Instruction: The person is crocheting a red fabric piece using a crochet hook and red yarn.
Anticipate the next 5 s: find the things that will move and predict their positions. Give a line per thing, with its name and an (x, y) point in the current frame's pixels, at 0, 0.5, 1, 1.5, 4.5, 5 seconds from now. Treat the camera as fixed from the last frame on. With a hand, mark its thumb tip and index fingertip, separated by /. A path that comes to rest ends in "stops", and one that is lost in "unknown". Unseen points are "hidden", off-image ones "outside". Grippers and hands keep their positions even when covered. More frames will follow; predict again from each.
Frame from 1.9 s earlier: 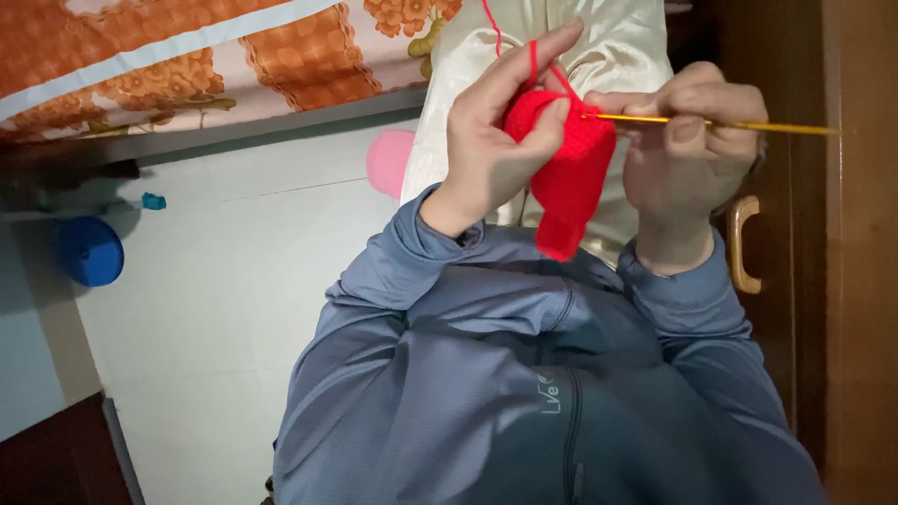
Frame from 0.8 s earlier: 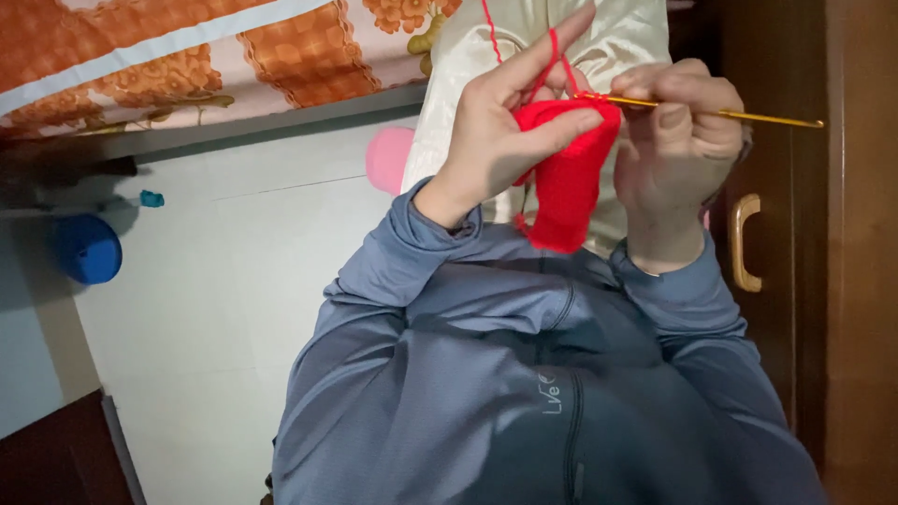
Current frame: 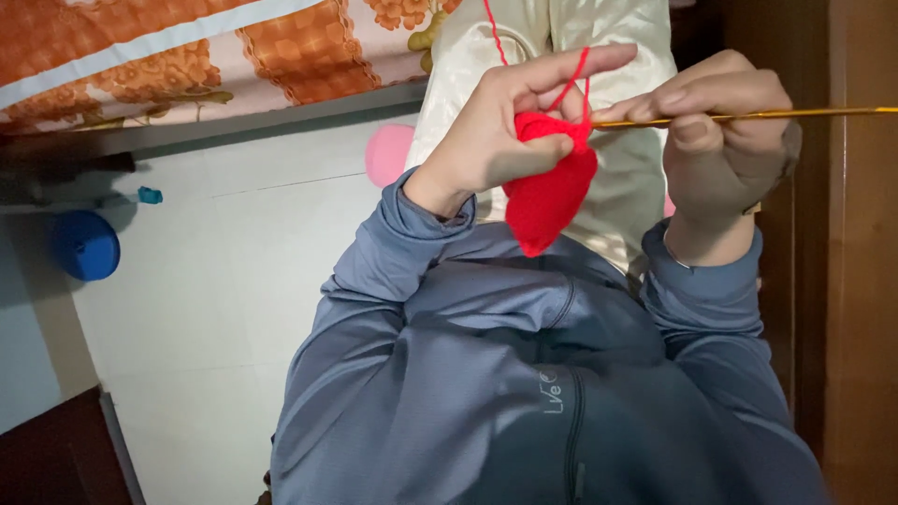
red crocheted fabric piece: (550, 185) (570, 152) (578, 171) (563, 147) (571, 128) (561, 134)
gold crochet hook: (744, 116) (701, 87) (668, 103) (635, 75) (532, 64) (508, 64)
red yarn strand: (581, 63) (569, 42) (561, 55) (536, 44) (487, 56) (485, 55)
left hand: (560, 145)/(623, 55) (592, 111)/(605, 16) (570, 95)/(597, 32) (538, 76)/(560, 24) (483, 67)/(498, 50) (481, 67)/(498, 52)
right hand: (687, 108)/(659, 104) (669, 85)/(663, 74) (620, 111)/(599, 82) (580, 104)/(585, 85) (668, 95)/(673, 92) (664, 119)/(670, 136)

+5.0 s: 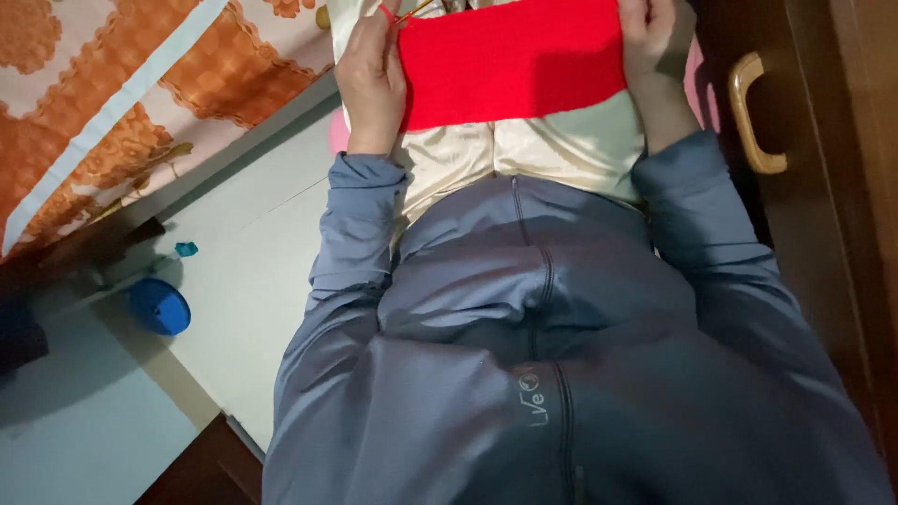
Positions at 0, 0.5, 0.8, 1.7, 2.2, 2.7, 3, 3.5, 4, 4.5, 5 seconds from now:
red crocheted fabric piece: (512, 62) (510, 49) (499, 51) (514, 66) (535, 130) (503, 132) (496, 146) (494, 157) (489, 152) (482, 143) (469, 156)
gold crochet hook: (415, 11) (374, 4) (391, 7) (527, 0) (594, 42) (576, 2) outside outside (592, 98) (557, 104) (633, 93)
red yarn strand: (386, 13) (347, 4) (366, 6) (433, 12) (484, 22) (409, 17) (407, 33) (419, 47) (425, 55) (411, 18) (392, 27)
left hand: (388, 28)/(397, 4) (360, 19)/outside (376, 22)/(385, 10) (442, 32)/outside (501, 54)/outside (438, 73)/outside (441, 86)/outside (451, 84)/(438, 5) (447, 84)/(437, 13) (458, 62)/outside (436, 60)/outside
right hand: outside/(649, 6) outside/(646, 2) (624, 12)/outside (553, 32)/outside (540, 43)/(538, 38) (538, 16)/(538, 4) (562, 16)/outside (583, 23)/(580, 2) (508, 90)/(488, 73) (526, 79)/(503, 84) (615, 89)/(561, 87)

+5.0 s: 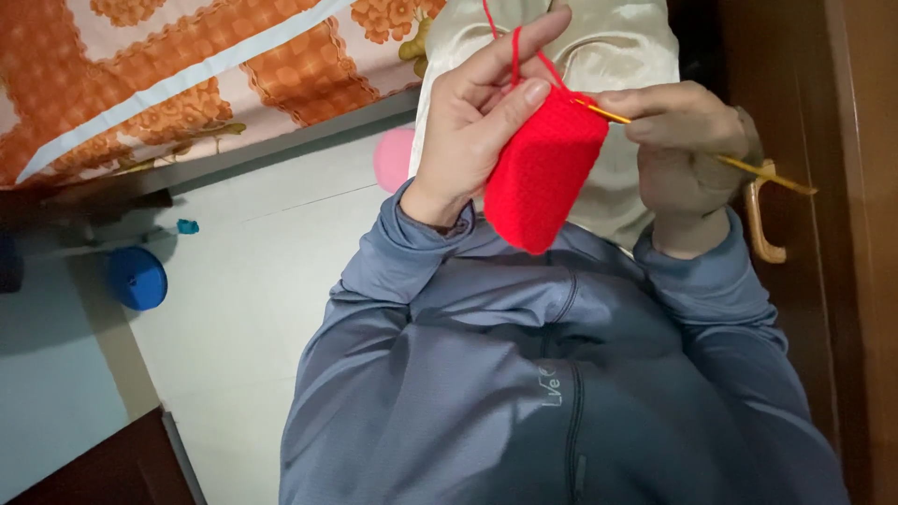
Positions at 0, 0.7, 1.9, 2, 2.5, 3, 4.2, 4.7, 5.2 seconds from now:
red crocheted fabric piece: (546, 168) (577, 161) (542, 174) (540, 177) (551, 165) (576, 170) (567, 169) (574, 163) (576, 161)
gold crochet hook: (695, 146) (657, 126) (692, 116) (696, 116) (702, 137) (664, 148) (689, 106) (679, 106) (689, 87)
red yarn strand: (516, 50) (559, 108) (528, 44) (533, 46) (530, 44) (533, 57) (546, 61) (535, 56) (524, 60)
left hand: (545, 83)/(556, 19) (564, 105)/(582, 76) (546, 115)/(564, 18) (542, 121)/(571, 22) (568, 119)/(566, 20) (589, 132)/(559, 12) (579, 129)/(578, 28) (577, 119)/(560, 20) (557, 116)/(553, 31)
right hand: (683, 137)/(632, 132) (621, 104)/(607, 94) (616, 103)/(611, 114) (619, 104)/(615, 113) (629, 113)/(616, 128) (620, 132)/(610, 133) (635, 103)/(628, 105) (626, 109)/(612, 100) (640, 96)/(634, 85)

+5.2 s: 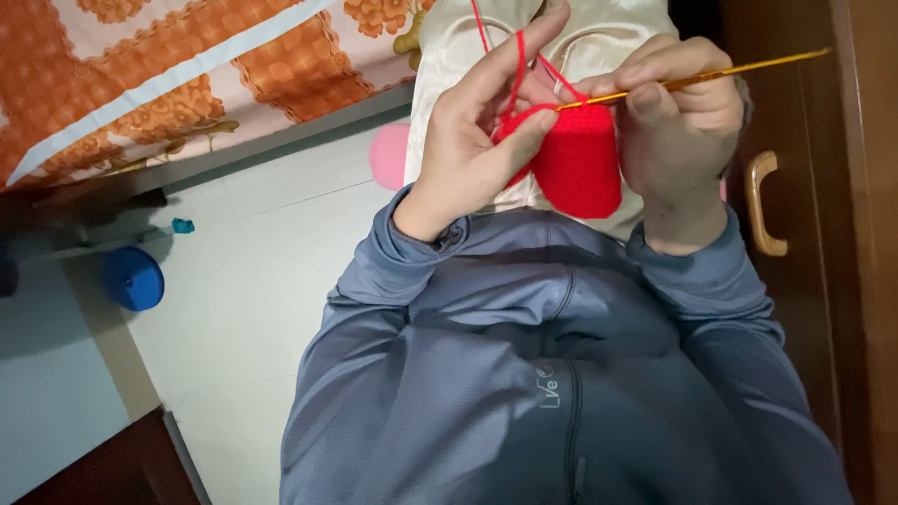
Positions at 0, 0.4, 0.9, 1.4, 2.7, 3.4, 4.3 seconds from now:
gold crochet hook: (690, 80) (708, 81) (690, 126) (631, 156) (691, 93) (669, 102) (700, 114)
red yarn strand: (521, 53) (526, 55) (537, 55) (531, 45) (504, 52) (583, 92) (522, 29)
left hand: (555, 112)/(550, 24) (554, 104)/(556, 18) (555, 90)/(557, 22) (568, 98)/(562, 4) (528, 80)/(538, 22) (572, 93)/(606, 60) (576, 107)/outside
right hand: (640, 90)/(634, 78) (646, 89)/(632, 80) (615, 99)/(600, 101) (582, 124)/(590, 115) (643, 91)/(632, 80) (628, 67)/(626, 58) (633, 96)/(621, 93)

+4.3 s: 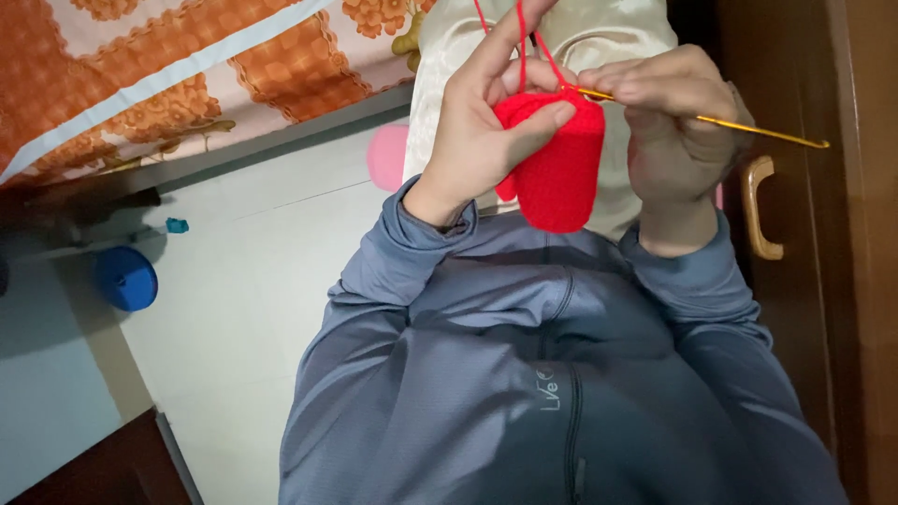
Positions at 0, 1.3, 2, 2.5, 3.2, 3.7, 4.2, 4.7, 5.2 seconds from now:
red crocheted fabric piece: (558, 163) (578, 154) (577, 155) (571, 149) (563, 153) (560, 161) (582, 146) (587, 146) (572, 151)
gold crochet hook: (699, 118) (676, 92) (706, 76) (715, 105) (631, 152) (688, 156) (698, 106) (673, 65) (695, 105)
red yarn strand: (521, 31) (537, 38) (523, 44) (530, 56) (529, 49) (516, 41) (536, 52) (561, 91) (533, 33)
left hand: (574, 109)/(542, 0) (577, 103)/(560, 5) (557, 100)/(555, 11) (547, 94)/(551, 19) (571, 96)/(559, 4) (554, 90)/(556, 12) (574, 96)/(570, 18) (583, 93)/(584, 49) (579, 105)/(556, 1)
right hand: (632, 99)/(620, 96) (628, 90)/(619, 77) (650, 83)/(646, 67) (640, 89)/(627, 92) (594, 115)/(585, 118) (621, 122)/(612, 125) (647, 97)/(648, 91) (656, 59)/(659, 30) (644, 97)/(638, 84)

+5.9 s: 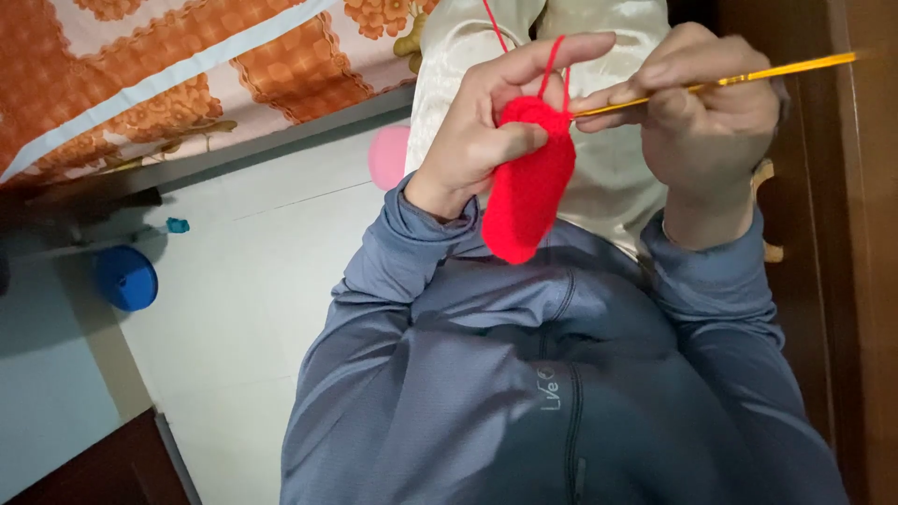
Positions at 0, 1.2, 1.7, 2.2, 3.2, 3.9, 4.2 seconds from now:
red crocheted fabric piece: (530, 180) (574, 140) (577, 150) (582, 159) (577, 156) (578, 135) (571, 134)
gold crochet hook: (716, 84) (674, 70) (669, 70) (679, 61) (718, 82) (660, 141) (637, 145)
red yarn strand: (553, 58) (537, 40) (527, 27) (523, 30) (518, 36) (534, 59) (523, 41)
left hand: (547, 140)/(600, 42) (542, 87)/(566, 7) (500, 105)/(539, 2) (554, 96)/outside (550, 96)/(534, 4) (555, 76)/(549, 17) (576, 90)/outside
right hand: (662, 84)/(642, 79) (617, 74)/(615, 60) (607, 77)/(601, 67) (628, 72)/(615, 64) (642, 88)/(627, 75) (605, 99)/(584, 96) (600, 97)/(607, 86)

